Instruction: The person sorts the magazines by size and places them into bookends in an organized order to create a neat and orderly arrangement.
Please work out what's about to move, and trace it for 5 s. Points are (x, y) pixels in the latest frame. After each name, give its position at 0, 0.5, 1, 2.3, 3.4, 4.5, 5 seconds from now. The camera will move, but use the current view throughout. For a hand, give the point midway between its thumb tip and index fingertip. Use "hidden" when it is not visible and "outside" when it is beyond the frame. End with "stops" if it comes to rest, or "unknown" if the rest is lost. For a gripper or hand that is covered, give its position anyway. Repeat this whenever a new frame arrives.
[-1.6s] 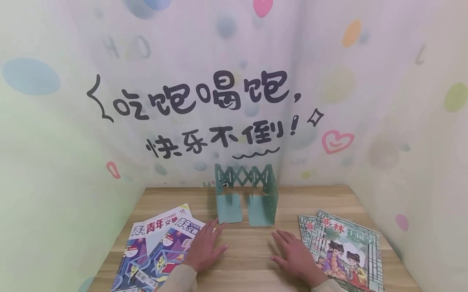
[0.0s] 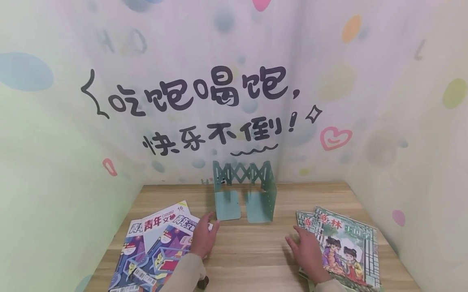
left hand: (215, 216) (215, 214) (215, 212) (215, 199) (216, 196) stops
right hand: (289, 231) (298, 231) (304, 233) (306, 236) (303, 241) (307, 239) (312, 238)

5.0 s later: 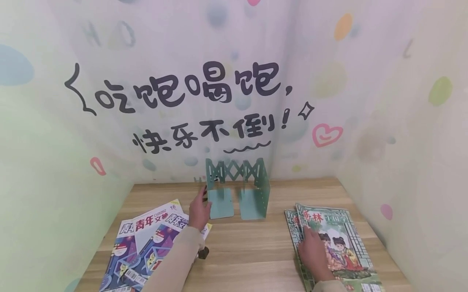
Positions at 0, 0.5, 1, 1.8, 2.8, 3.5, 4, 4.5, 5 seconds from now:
green magazine with two girls on the cover: (331, 246) (333, 245) (329, 240) (325, 235) (311, 232) (302, 225) (295, 221) (280, 223) (272, 227)
right hand: (305, 233) (307, 230) (307, 228) (309, 228) (305, 227) (301, 223) (297, 225) (287, 233) (278, 238)

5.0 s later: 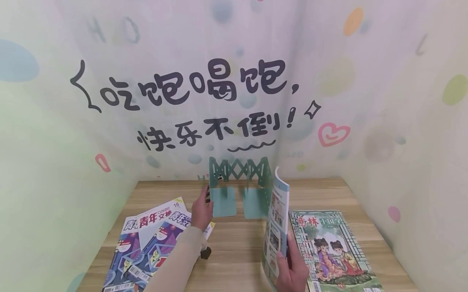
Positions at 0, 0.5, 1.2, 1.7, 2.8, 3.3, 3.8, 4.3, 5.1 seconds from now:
green magazine with two girls on the cover: (276, 228) (266, 224) (260, 206) (260, 198) (258, 193) (258, 198) (258, 193) (257, 188) (256, 185)
right hand: (282, 239) (275, 236) (269, 218) (266, 206) (265, 201) (263, 202) (261, 201) stops

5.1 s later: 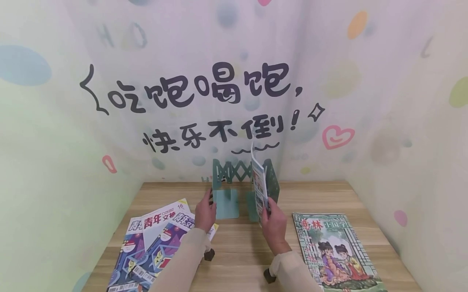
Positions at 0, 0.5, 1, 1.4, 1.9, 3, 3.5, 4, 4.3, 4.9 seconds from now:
right hand: (263, 201) (258, 204) (254, 205) (255, 205) (257, 204) (254, 207) stops

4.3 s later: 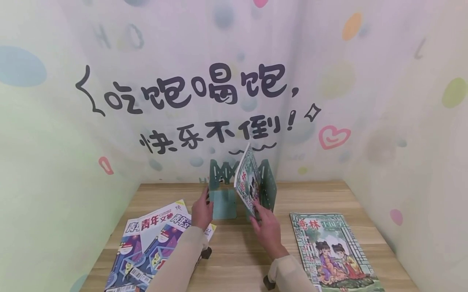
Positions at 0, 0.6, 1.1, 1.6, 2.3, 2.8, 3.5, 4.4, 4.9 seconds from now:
right hand: (251, 208) (252, 209) (261, 219) (280, 222) (293, 227) (294, 229) (296, 231) (299, 229) (303, 226)

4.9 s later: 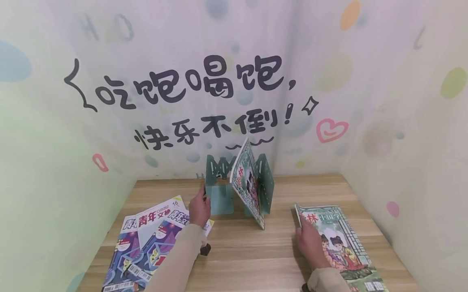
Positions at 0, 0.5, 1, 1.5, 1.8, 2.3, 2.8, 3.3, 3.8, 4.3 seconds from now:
green magazine with two girls on the cover: (333, 246) (334, 246) (330, 242) (324, 237) (322, 234) (311, 227) (297, 222) (294, 220) (282, 223) (274, 221)
right hand: (301, 220) (302, 222) (299, 218) (298, 214) (298, 214) (297, 212) (299, 209) (299, 208) (292, 213) (284, 216)

